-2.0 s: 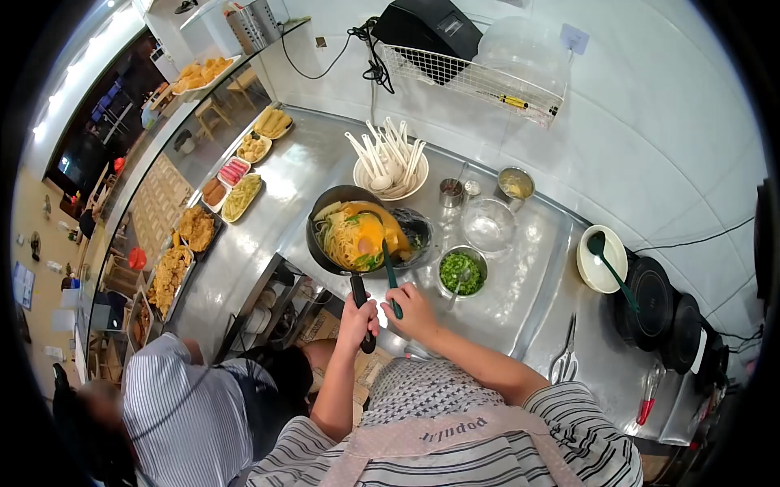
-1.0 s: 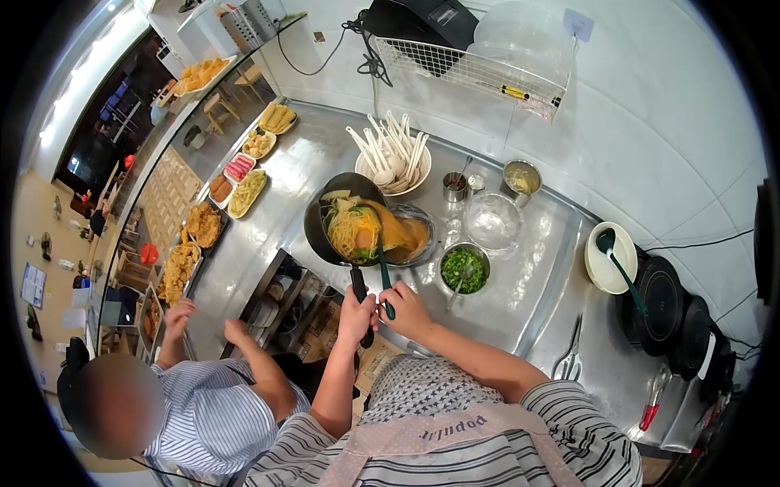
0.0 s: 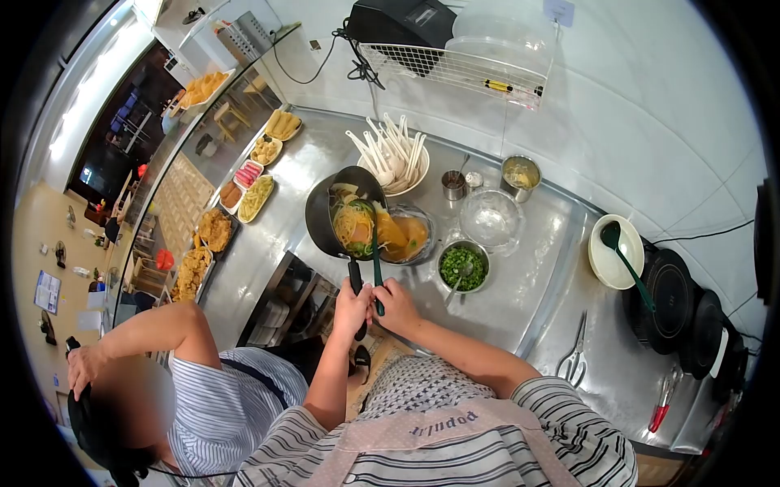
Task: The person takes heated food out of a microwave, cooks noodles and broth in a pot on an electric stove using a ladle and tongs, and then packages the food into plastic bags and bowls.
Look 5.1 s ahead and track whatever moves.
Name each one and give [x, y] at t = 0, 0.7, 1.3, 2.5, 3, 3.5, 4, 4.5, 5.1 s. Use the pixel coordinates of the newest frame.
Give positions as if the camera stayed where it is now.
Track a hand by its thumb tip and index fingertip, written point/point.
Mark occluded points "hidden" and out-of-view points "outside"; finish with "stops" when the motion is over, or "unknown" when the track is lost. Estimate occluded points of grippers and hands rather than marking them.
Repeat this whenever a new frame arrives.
black saucepan: [345, 213] [354, 209] [360, 203] [374, 205] [348, 234] [373, 227] [486, 218] [547, 250] [555, 252]
dark green ladle: [375, 253] [383, 250] [386, 247] [395, 248] [383, 253] [500, 237] [570, 308] [574, 277] [567, 313]
left hand: [369, 284]/[363, 289] [375, 281]/[369, 287] [377, 274]/[371, 281] [386, 276]/[379, 281] [360, 288]/[359, 291] [377, 298]/[376, 293] [456, 301]/[455, 293] [495, 327]/[497, 316] [497, 314]/[498, 297]
right hand: [374, 304]/[377, 298] [378, 302]/[384, 295] [381, 299]/[384, 289] [386, 302]/[390, 285] [396, 304]/[387, 293] [515, 284]/[514, 264] [564, 366]/[574, 349] [574, 329]/[580, 307] [556, 350]/[564, 337]

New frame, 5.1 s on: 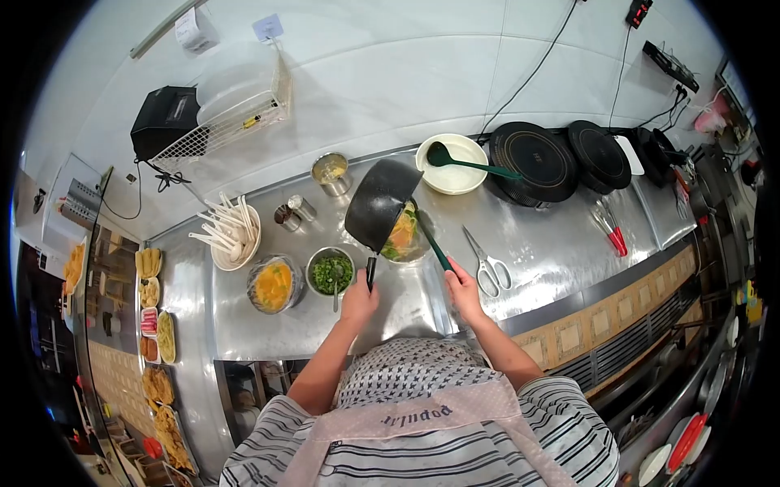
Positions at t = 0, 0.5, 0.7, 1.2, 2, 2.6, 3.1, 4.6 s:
black saucepan: [381, 205] [379, 198] [375, 196] [373, 205] [369, 206] [378, 194] [539, 160] [541, 152]
dark green ladle: [430, 240] [416, 225] [409, 239] [404, 220] [411, 215] [421, 222] [549, 183] [557, 145]
left hand: [374, 285]/[365, 273] [373, 281]/[365, 268] [373, 276]/[366, 265] [378, 288]/[374, 280] [358, 289]/[354, 283] [383, 278]/[375, 274] [551, 219]/[548, 218] [331, 275]/[331, 272]
right hand: [447, 273]/[447, 259] [440, 270]/[437, 253] [443, 280]/[436, 261] [442, 257]/[437, 247] [446, 266]/[437, 244] [460, 258]/[455, 241] [579, 285]/[562, 297] [427, 247]/[436, 239]

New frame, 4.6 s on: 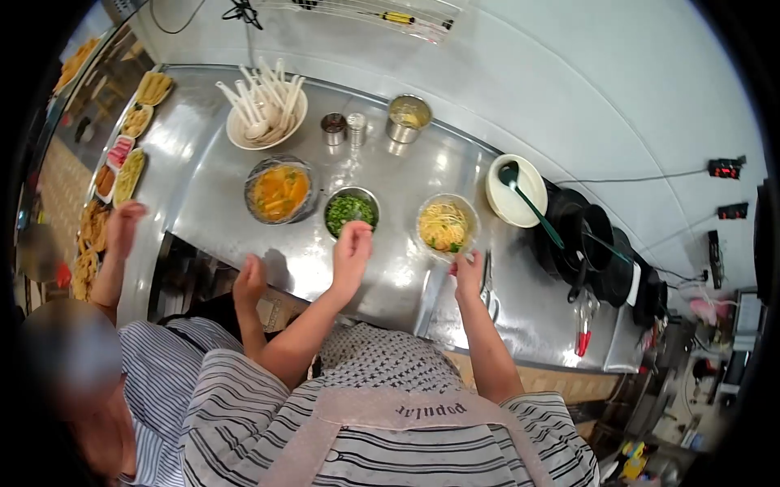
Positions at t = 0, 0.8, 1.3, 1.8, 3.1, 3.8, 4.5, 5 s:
clear plastic noodle bag: [444, 226] [427, 274] [442, 285] [432, 281] [424, 299] [424, 302] [422, 295] [429, 301]
steel bowl with handle: [445, 229] [427, 275] [433, 297] stops
left hand: [367, 234]/[368, 229] [387, 264]/[379, 262] [416, 266]/[412, 252] [389, 260]/[388, 245] [440, 281]/[433, 277] [423, 294]/[422, 288] [404, 260]/[402, 280] [428, 306]/[427, 299]
right hand: [458, 254]/[466, 249] [456, 285]/[456, 278] [479, 277]/[485, 265] [482, 286]/[479, 283] [443, 283]/[443, 272] [426, 283]/[426, 288] [423, 315]/[429, 317] [441, 294]/[441, 290]

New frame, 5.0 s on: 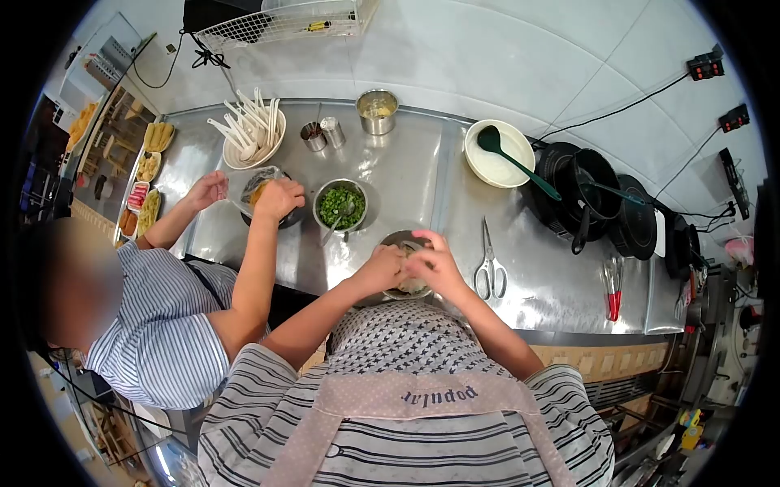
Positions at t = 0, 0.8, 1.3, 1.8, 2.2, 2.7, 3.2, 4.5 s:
clear plastic noodle bag: [409, 269] [408, 266] [407, 270] [401, 265] [403, 265] [402, 264] [397, 249] [330, 231]
steel bowl with handle: [407, 263] [407, 263] [407, 263] [407, 263] [407, 263] [402, 258] [415, 266] [428, 263]
steel cup of chopped scallions: [340, 206] [340, 206] [340, 206] [340, 206] [349, 190] [377, 157] stops
left hand: [411, 275]/[411, 269] [406, 265]/[405, 260] [391, 270]/[397, 265] [372, 276]/[368, 263] [349, 231]/[336, 212] [388, 280]/[372, 278] [350, 223]/[355, 234] [393, 276]/[382, 283]
right hand: [414, 257]/[416, 254] [424, 271]/[419, 264] [405, 267]/[404, 266] [424, 269]/[422, 260] [444, 270]/[451, 258] [435, 268]/[443, 265] [445, 268]/[451, 271] [442, 331]/[440, 333]

